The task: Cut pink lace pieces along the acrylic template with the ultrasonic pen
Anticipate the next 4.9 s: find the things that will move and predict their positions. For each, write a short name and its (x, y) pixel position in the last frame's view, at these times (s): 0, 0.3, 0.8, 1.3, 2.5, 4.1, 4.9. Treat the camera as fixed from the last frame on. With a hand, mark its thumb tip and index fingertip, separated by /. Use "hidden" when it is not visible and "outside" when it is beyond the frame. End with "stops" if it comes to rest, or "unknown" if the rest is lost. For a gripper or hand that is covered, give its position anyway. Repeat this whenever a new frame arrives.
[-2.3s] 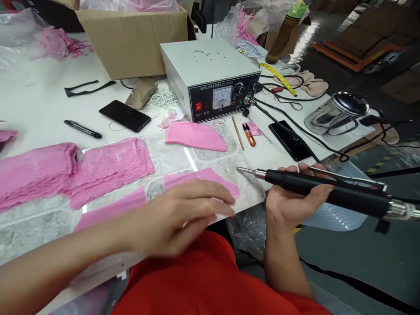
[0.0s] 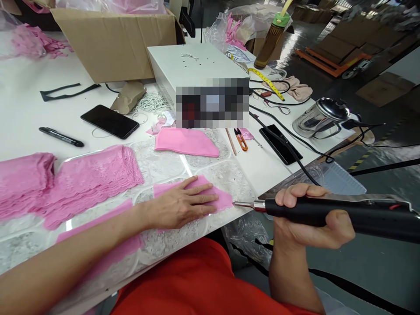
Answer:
black ultrasonic pen: (341, 214) (341, 215) hidden hidden (193, 252) (161, 275) outside
left hand: (201, 214)/(217, 210) (202, 215)/(217, 211) (171, 218)/(187, 210) (145, 233)/(166, 225) (136, 241)/(158, 230) (119, 285)/(137, 251) outside/(49, 306)

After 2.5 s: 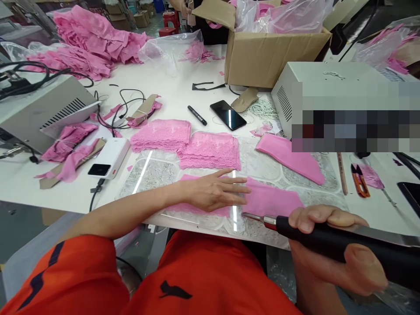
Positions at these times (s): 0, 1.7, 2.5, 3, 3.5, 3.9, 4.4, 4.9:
black ultrasonic pen: (351, 247) (318, 242) (238, 225) (195, 216) (164, 213) (159, 211) (160, 208) (217, 176)
left hand: (230, 204)/(244, 208) (207, 224)/(221, 211) (153, 214)/(169, 205) (151, 214)/(163, 214) (153, 215)/(165, 210) (154, 215)/(165, 212) (150, 214)/(162, 212) (175, 207)/(184, 197)
right hand: (354, 245)/(334, 223) (313, 239)/(299, 221) unknown

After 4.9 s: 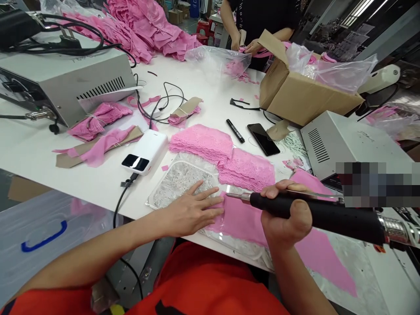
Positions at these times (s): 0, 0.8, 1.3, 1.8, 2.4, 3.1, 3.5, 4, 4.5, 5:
black ultrasonic pen: (315, 213) (310, 207) (386, 235) (389, 236) (399, 240) (397, 241) (393, 237) (389, 236) (404, 243) (415, 253)
left hand: (215, 222)/(223, 213) (216, 221)/(223, 210) (219, 216)/(230, 208) (223, 217)/(235, 210) (260, 233)/(261, 222) (262, 235)/(266, 218) stops
right hand: (294, 200)/(289, 190) (287, 193)/(283, 189) (360, 215)/(348, 206) (363, 217)/(353, 209) (372, 221)/(362, 212) (366, 220)/(356, 211) (366, 218)/(358, 210) (360, 215)/(354, 207) (371, 221)/(363, 213) (380, 235)/(367, 225)

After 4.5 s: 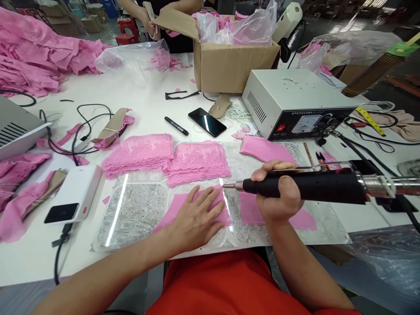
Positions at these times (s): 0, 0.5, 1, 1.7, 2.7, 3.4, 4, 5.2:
black ultrasonic pen: (305, 187) (312, 194) (324, 198) (328, 210) (270, 188) (255, 188) (236, 187) (196, 212)
left hand: (224, 222)/(224, 204) (223, 222)/(224, 204) (223, 221)/(225, 203) (225, 222)/(224, 204) (171, 224)/(181, 210) (168, 230)/(176, 214) (166, 237)/(173, 220) (155, 265)/(159, 240)
right hand: (280, 177)/(276, 171) (288, 188)/(279, 182) (298, 190)/(287, 183) (298, 205)/(287, 198) (247, 180)/(245, 173) (234, 181)/(233, 175) (216, 182)/(218, 178) (179, 208)/(185, 197)

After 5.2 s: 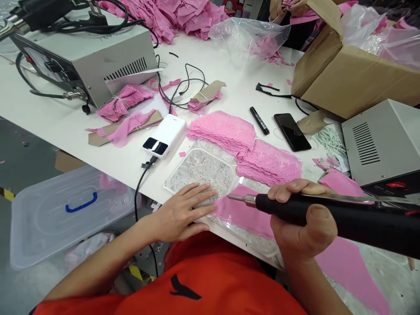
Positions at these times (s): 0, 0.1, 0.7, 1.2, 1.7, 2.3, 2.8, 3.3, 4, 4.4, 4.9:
black ultrasonic pen: (335, 218) (332, 218) (320, 225) (320, 229) outside outside outside outside outside outside outside
left hand: (208, 226)/(217, 209) (206, 227)/(216, 210) (206, 229)/(215, 209) (203, 225)/(215, 209) (294, 233)/(299, 233) (312, 243)/(318, 235) (307, 243)/(315, 233) (307, 243)/(316, 232) (308, 240)/(313, 230) (324, 247)/(329, 239) (351, 273)/(361, 259)
right hand: (308, 203)/(303, 194) (305, 205)/(301, 196) (297, 213)/(288, 201) (280, 210)/(279, 199) outside outside outside outside outside outside outside

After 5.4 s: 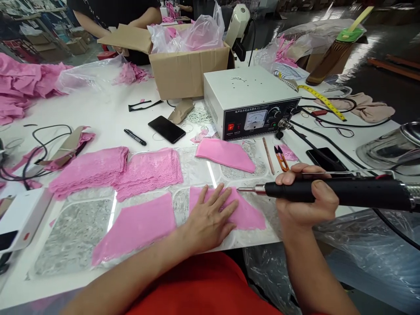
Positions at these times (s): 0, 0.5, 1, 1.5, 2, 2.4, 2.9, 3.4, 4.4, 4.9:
black ultrasonic pen: (336, 192) (328, 190) (384, 206) (415, 238) (400, 238) (385, 229) (366, 217) (355, 213) (345, 208) (308, 196)
left hand: (235, 223)/(237, 203) (235, 223)/(237, 203) (235, 220)/(238, 201) (235, 220)/(238, 201) (235, 222)/(238, 202) (234, 222)/(238, 202) (236, 222)/(238, 202) (236, 223)/(238, 203) (239, 227)/(238, 203) (197, 215)/(201, 201)
right hand: (314, 184)/(306, 174) (305, 182)/(299, 174) (353, 197)/(340, 187) (379, 226)/(362, 210) (369, 224)/(359, 215) (357, 218)/(350, 206) (337, 209)/(329, 197) (330, 204)/(323, 194) (324, 198)/(319, 187) (276, 187)/(276, 181)

